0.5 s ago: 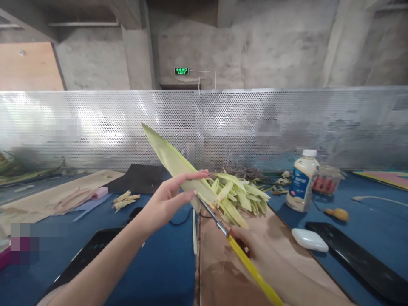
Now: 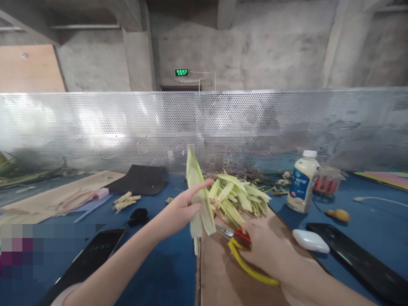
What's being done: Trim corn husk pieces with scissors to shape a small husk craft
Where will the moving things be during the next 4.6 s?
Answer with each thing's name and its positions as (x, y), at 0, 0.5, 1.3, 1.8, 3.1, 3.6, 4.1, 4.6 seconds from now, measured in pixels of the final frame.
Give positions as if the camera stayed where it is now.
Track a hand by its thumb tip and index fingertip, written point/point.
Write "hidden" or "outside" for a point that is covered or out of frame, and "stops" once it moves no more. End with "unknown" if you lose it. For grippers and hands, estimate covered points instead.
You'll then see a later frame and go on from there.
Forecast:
large pale green corn husk: (207, 193) (227, 214) (222, 207) (220, 202) (220, 228) (224, 227) (226, 226) (227, 230)
scissors with red and yellow handles: (240, 245) (243, 261) stops
right hand: (238, 242)/(251, 240) (230, 239)/(239, 247) unknown

